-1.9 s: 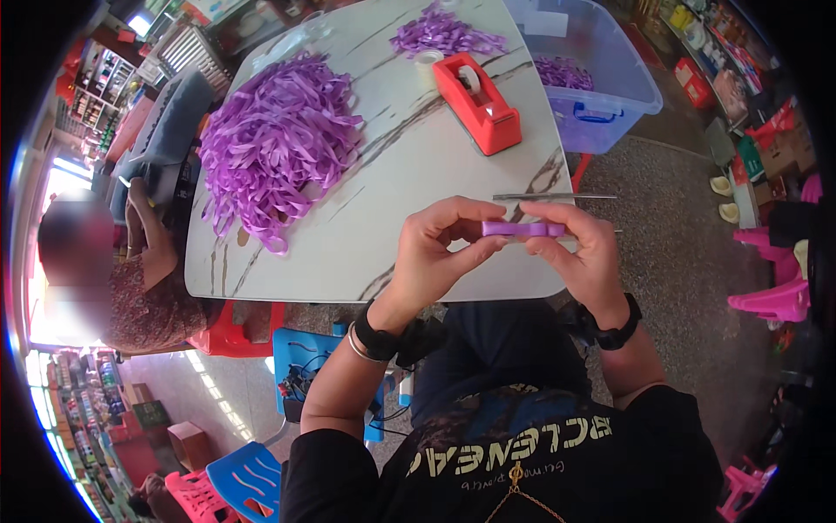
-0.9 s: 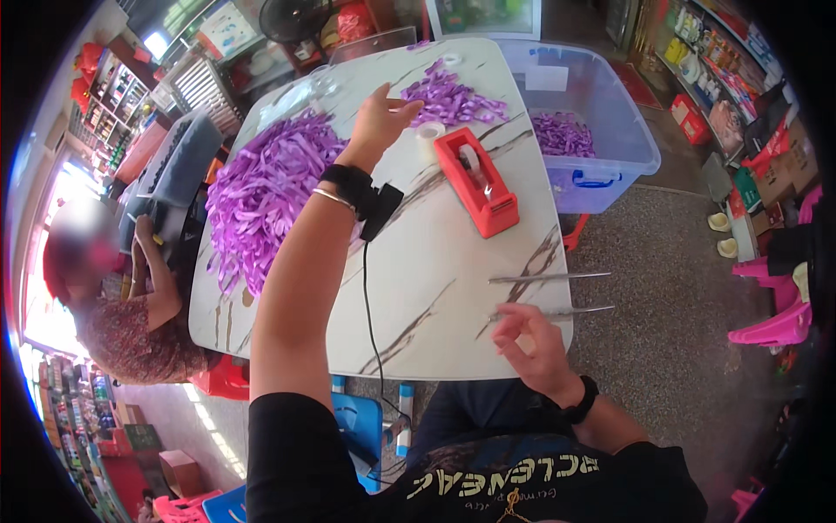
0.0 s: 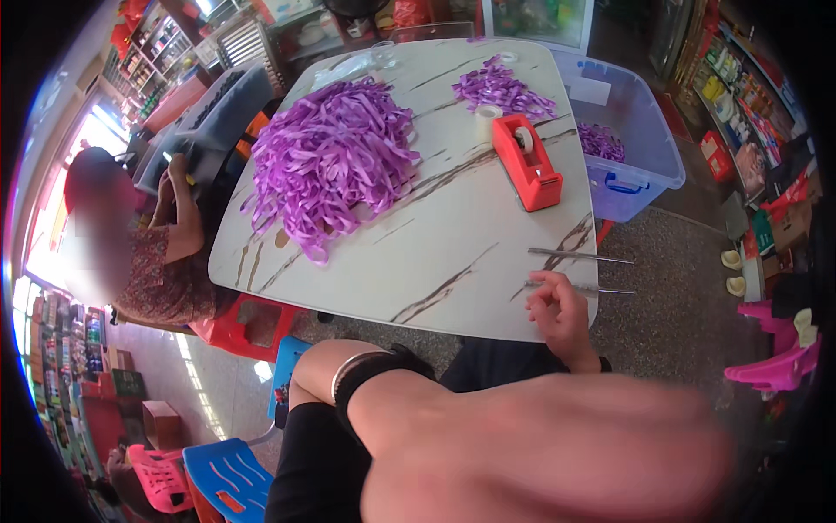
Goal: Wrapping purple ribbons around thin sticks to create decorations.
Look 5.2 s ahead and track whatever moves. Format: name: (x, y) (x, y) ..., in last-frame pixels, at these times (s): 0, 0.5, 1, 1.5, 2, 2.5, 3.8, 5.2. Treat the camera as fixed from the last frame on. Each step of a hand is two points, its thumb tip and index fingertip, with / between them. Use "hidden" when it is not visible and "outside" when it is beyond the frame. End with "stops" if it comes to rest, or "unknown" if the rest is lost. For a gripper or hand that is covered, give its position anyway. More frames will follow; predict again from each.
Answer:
purple ribbon loop: hidden hidden hidden hidden hidden (427, 256) (626, 338) (626, 309)
right hand: (533, 299)/(535, 276) (530, 302)/(529, 285) (531, 298)/(530, 285) (530, 301)/(528, 291) (527, 300)/(526, 293) (523, 317)/(518, 290) (646, 338)/(650, 330) (605, 353)/(594, 350)

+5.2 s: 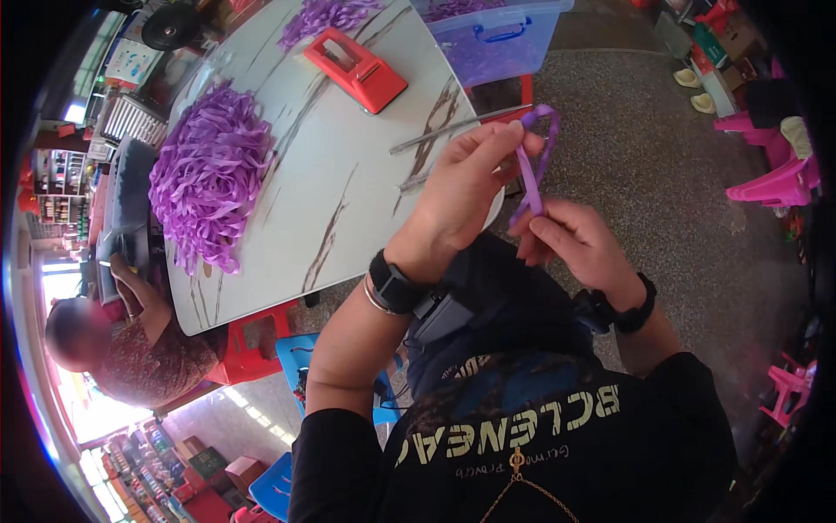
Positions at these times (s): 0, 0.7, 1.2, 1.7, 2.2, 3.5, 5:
purple ribbon loop: (532, 163) (498, 174) (535, 194) (537, 199) (548, 207) (512, 146) (520, 78)
left hand: (515, 129)/(535, 142) (397, 168)/(425, 185) (435, 244)/(436, 249) (504, 213)/(521, 193) (542, 186)/(536, 208) (503, 116)/(489, 111) (499, 118)/(492, 118)
right hand: (532, 228)/(519, 228) (591, 234)/(589, 231) (607, 192)/(627, 138) (587, 189)/(578, 175) (561, 195)/(565, 196) (518, 163)/(515, 164) outside

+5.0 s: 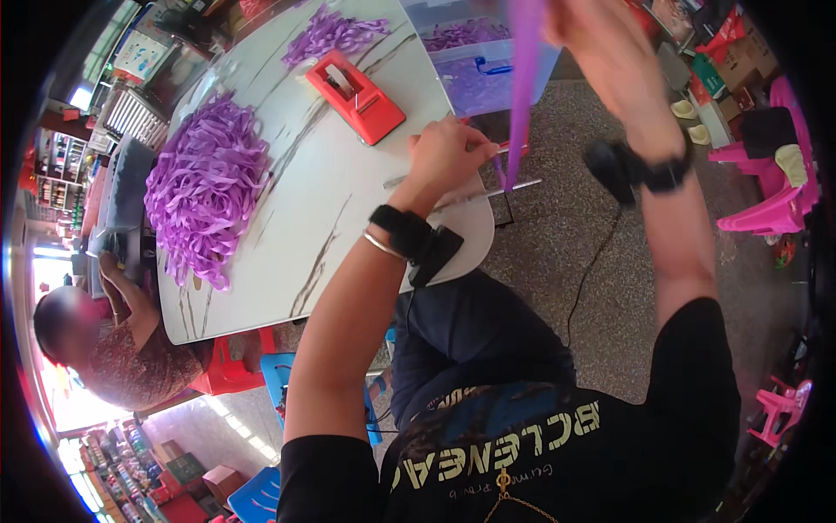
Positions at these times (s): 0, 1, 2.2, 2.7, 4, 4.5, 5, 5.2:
purple ribbon loop: (519, 118) (514, 214) (502, 174) (501, 171) (500, 172) (490, 163) (504, 184) (506, 185)
left hand: (495, 153)/(488, 152) (492, 156)/(482, 151) (490, 156)/(485, 153) (500, 216)/(515, 208) (511, 222)/(506, 205) stops
right hand: outside/(522, 1) (542, 290)/(533, 290) (510, 194)/(510, 193) (514, 196)/(508, 203) (350, 84)/(364, 91) (381, 118)/(394, 123) (395, 106)/(406, 97) (404, 101)/(414, 96)

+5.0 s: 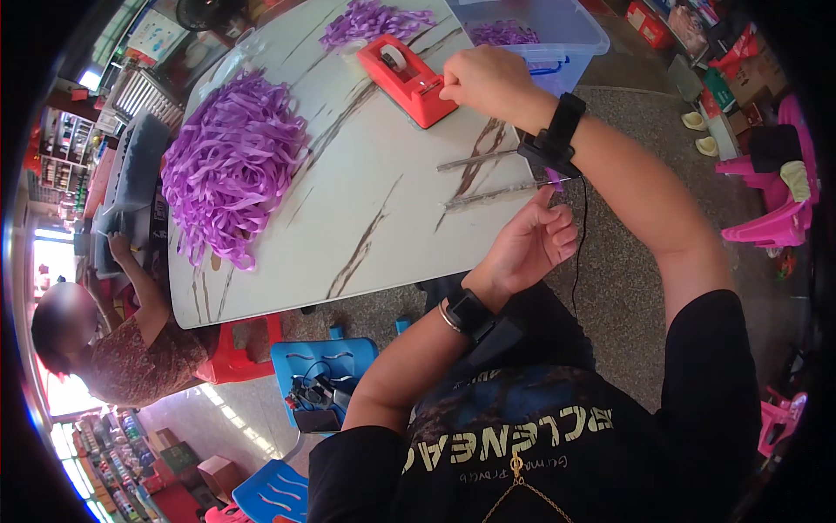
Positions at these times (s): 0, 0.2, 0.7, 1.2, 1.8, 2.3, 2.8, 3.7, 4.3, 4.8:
purple ribbon loop: (554, 178) (556, 179) (540, 154) (556, 191) (552, 175) (551, 167) (546, 162) (541, 154) stops
right hand: (447, 95)/(457, 88) (455, 92)/(464, 88) (442, 106)/(450, 114) (446, 96)/(466, 103) (456, 92)/(474, 87) (487, 109)/(501, 114) (473, 121)/(482, 136) (465, 45)/(466, 57) (448, 83)/(456, 90) (444, 94)/(454, 102)

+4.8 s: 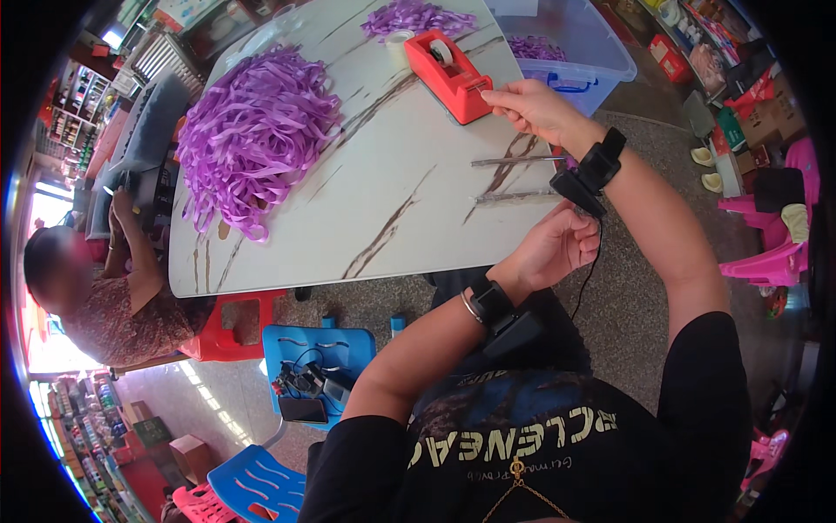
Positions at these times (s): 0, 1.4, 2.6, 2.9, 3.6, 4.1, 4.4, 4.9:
purple ribbon loop: (571, 163) (579, 178) (582, 178) (577, 178) (580, 197) (580, 191) (577, 178) (579, 187)
strip of clear tape: hidden hidden hidden (467, 71) (476, 95) (477, 91) (518, 116) (567, 167)
right hand: (484, 95)/(491, 105) (507, 83)/(517, 79) (540, 45)/(540, 48) (470, 66)/(477, 76) (481, 104)/(486, 110) (487, 99)/(500, 99) (521, 113)/(533, 109) (573, 178)/(584, 177)

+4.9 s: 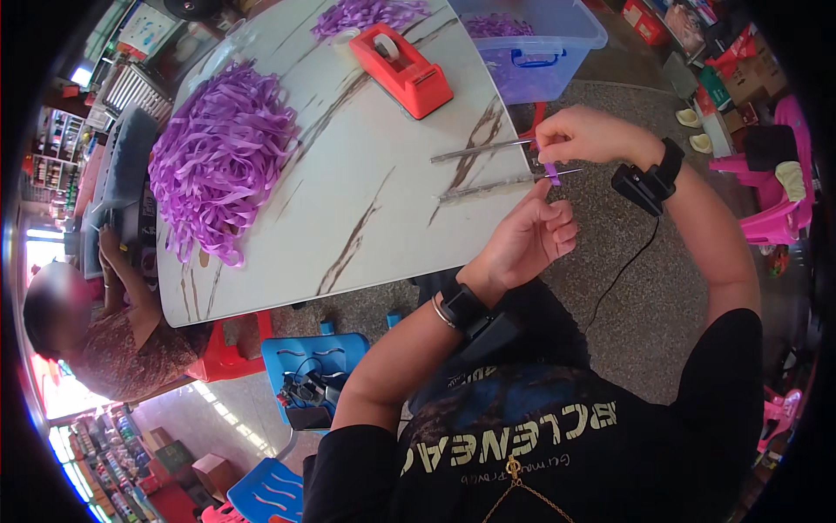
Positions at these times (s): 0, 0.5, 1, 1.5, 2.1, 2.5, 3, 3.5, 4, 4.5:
purple ribbon loop: (551, 170) (546, 163) (540, 163) (544, 162) (546, 162) (544, 162) (543, 163) (546, 162) (541, 155) (547, 161)
right hand: (545, 160)/(557, 157) (551, 155)/(569, 141) (534, 154)/(520, 161) (537, 159)/(527, 166) (555, 143)/(548, 161) (550, 152)/(544, 164) (530, 163)/(523, 172) (531, 158)/(511, 165) (532, 164)/(543, 175) (545, 159)/(533, 168)

